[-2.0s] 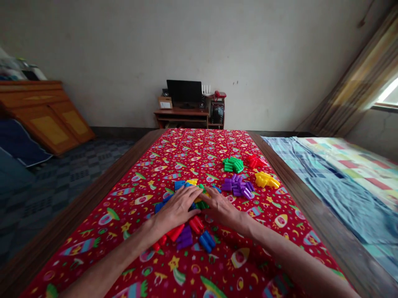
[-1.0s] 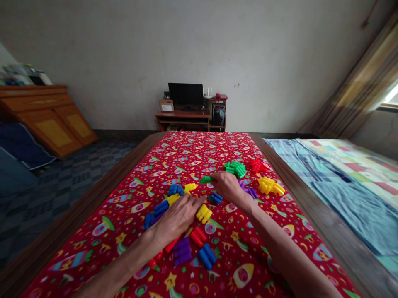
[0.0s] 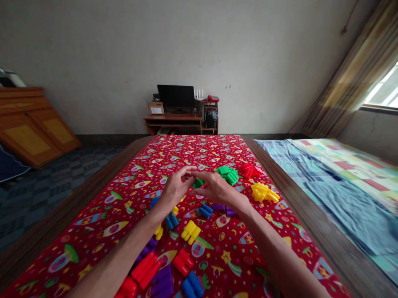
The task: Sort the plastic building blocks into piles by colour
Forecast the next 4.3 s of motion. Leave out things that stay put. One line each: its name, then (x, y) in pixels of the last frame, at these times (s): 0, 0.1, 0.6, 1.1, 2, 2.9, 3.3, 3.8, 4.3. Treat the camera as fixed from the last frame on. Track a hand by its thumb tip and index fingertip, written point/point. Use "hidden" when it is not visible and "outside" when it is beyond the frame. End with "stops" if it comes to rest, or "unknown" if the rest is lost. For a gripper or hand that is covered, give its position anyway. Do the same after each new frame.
green block: (200, 179) (200, 178) (233, 163) (227, 168) hidden hidden hidden hidden hidden
green block: (197, 183) (197, 182) (233, 165) (232, 179) stops
yellow block: (178, 201) (178, 201) (178, 201) (179, 199) hidden (182, 203) (258, 191) (267, 201) (268, 209)
yellow block: (175, 211) (175, 211) (175, 211) (174, 209) (169, 213) (184, 208) (260, 195) (274, 199) (265, 197)
left hand: (198, 176)/(198, 170) (193, 177)/(194, 171) (176, 200)/(178, 196) (176, 214)/(183, 202) (171, 207)/(173, 203) (181, 196)/(186, 192) (163, 198)/(165, 190) (159, 201)/(162, 194) (166, 195)/(169, 189)
right hand: (198, 186)/(191, 177) (199, 186)/(194, 176) (230, 168)/(230, 161) (229, 162)/(232, 169) (175, 215)/(166, 208) (186, 207)/(178, 196) (259, 198)/(251, 187) (273, 202)/(270, 195) (272, 201)/(269, 195)

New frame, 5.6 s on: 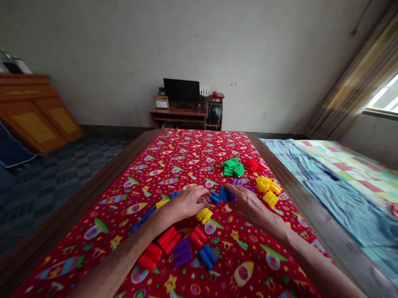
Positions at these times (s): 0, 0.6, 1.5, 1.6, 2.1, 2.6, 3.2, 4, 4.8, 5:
yellow three-prong block: (204, 215) (217, 213) (273, 184) (274, 185) (275, 189) (275, 189) hidden hidden hidden hidden
blue three-prong block: (226, 194) (257, 220) (262, 222) stops
blue two-prong block: (215, 198) (215, 198) (215, 198) (215, 198) (216, 205) (235, 212) (276, 231) stops
left hand: (207, 205)/(209, 200) (217, 218)/(220, 206) (210, 208)/(211, 205) (210, 207)/(212, 203) (210, 211)/(218, 203) (226, 219)/(225, 208) (215, 211)/(217, 206) (213, 212)/(216, 207) stops
right hand: (233, 206)/(227, 187) (245, 223)/(237, 206) (273, 183)/(270, 184) (277, 184)/(274, 183) (280, 185)/(277, 182) (235, 218)/(227, 212) (269, 204)/(259, 199) (241, 190)/(240, 187) (240, 183)/(241, 181) (240, 180)/(242, 183)

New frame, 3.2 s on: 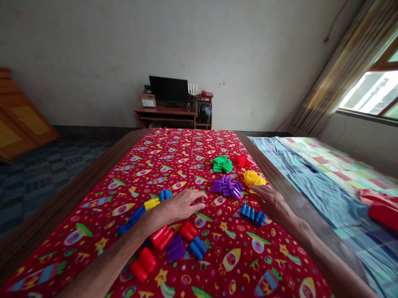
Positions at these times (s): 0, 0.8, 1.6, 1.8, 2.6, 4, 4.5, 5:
yellow two-prong block: (152, 204) (152, 204) (152, 204) (152, 204) (155, 199) (169, 180) stops
yellow two-prong block: hidden hidden hidden hidden (172, 209) hidden (185, 192) (185, 192)
purple three-prong block: (175, 248) (175, 248) (175, 248) (175, 248) (176, 246) (179, 221) stops
red two-prong block: (188, 231) (188, 231) (188, 231) (188, 231) (184, 221) (191, 199) stops
red three-prong block: (162, 238) (162, 238) (162, 238) (162, 238) (166, 227) (182, 204) stops
red three-prong block: (143, 264) (143, 264) (143, 264) (143, 264) (154, 241) (164, 219) stops
purple block: hidden hidden hidden hidden (157, 212) (199, 185) (215, 184) (216, 187)
blue block: (137, 215) (137, 215) (137, 215) (137, 215) (139, 213) (154, 195) stops
blue block: (125, 229) (125, 229) (125, 229) (125, 229) (126, 230) hidden hidden (144, 211)
left hand: (204, 205)/(207, 201) (202, 206)/(205, 202) (200, 207)/(203, 202) (201, 207)/(205, 202) (165, 238)/(168, 210) (196, 188)/(195, 187) (178, 195)/(183, 188) (169, 185)/(175, 181)
right hand: (254, 195)/(245, 191) (229, 185)/(228, 182) (228, 178)/(229, 176) (228, 175)/(230, 178) (189, 255)/(176, 225) (202, 189)/(195, 179) (213, 183)/(212, 180) (216, 178)/(215, 180)

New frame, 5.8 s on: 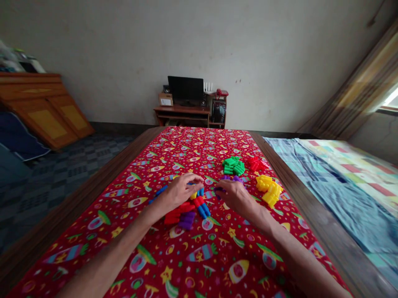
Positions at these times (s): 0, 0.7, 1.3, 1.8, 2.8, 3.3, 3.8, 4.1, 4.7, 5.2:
purple three-prong block: (187, 219) (187, 219) (187, 219) (187, 219) hidden hidden (233, 191) hidden hidden hidden
purple block: (220, 190) (228, 195) hidden hidden hidden hidden hidden hidden hidden hidden
purple block: hidden hidden (173, 203) (180, 197) (178, 200) (192, 185) (197, 187) (202, 189) (232, 179) (235, 185)
left hand: (202, 186)/(203, 184) (174, 200)/(176, 195) (172, 189)/(171, 188) (176, 204)/(184, 194) (190, 185)/(191, 188) (196, 189)/(199, 180) (200, 191)/(199, 191) (205, 193)/(202, 194) (200, 186)/(202, 185) (171, 173)/(174, 172)
right hand: (218, 192)/(215, 193) (240, 174)/(240, 181) (232, 181)/(233, 189) (233, 181)/(235, 191) (198, 226)/(193, 226) (204, 220)/(200, 220) (235, 181)/(232, 184) (229, 184)/(224, 184) (235, 178)/(234, 181) (244, 178)/(245, 186)

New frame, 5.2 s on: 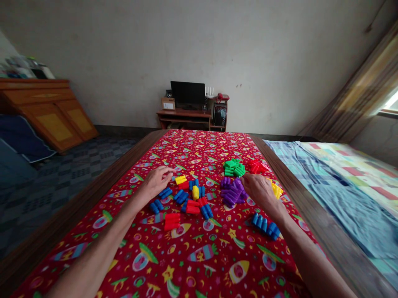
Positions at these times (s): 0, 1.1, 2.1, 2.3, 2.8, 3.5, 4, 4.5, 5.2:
yellow two-prong block: (180, 180) (215, 199) (263, 200) hidden hidden hidden hidden hidden hidden
yellow two-prong block: (195, 193) hidden (196, 193) (196, 194) (235, 193) (265, 191) hidden hidden hidden
red three-prong block: (193, 208) (193, 208) (193, 208) (193, 208) (193, 208) (193, 208) (193, 208) (193, 208) (226, 166)
left hand: (173, 174)/(176, 174) (213, 204)/(214, 186) (193, 191)/(198, 186) (198, 196)/(201, 192) (213, 202)/(217, 196) (209, 199)/(213, 201) (206, 197)/(211, 199) (180, 189)/(182, 184) (185, 183)/(187, 180)
right hand: (244, 180)/(246, 187) (224, 198)/(219, 197) (270, 195)/(254, 191) (245, 199)/(232, 197) (236, 196)/(231, 187) (262, 198)/(259, 186) (265, 194)/(263, 182) (223, 205)/(216, 200) (229, 171)/(227, 166)

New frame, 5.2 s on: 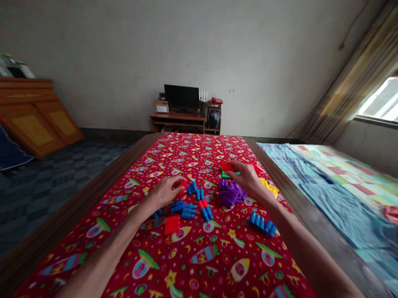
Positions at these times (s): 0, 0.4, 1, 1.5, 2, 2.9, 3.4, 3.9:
red three-prong block: (172, 224) (172, 224) (172, 224) (172, 224) (170, 226) (209, 191) (257, 165) (255, 169)
small red block: (183, 185) (186, 188) (194, 189) (244, 156) (252, 167) hidden hidden hidden
left hand: (184, 186)/(186, 183) (187, 187)/(189, 184) (195, 188)/(194, 178) (199, 191)/(202, 190) (173, 234)/(179, 216) (205, 183)/(207, 179) (185, 183)/(190, 184) (199, 208)/(209, 201)

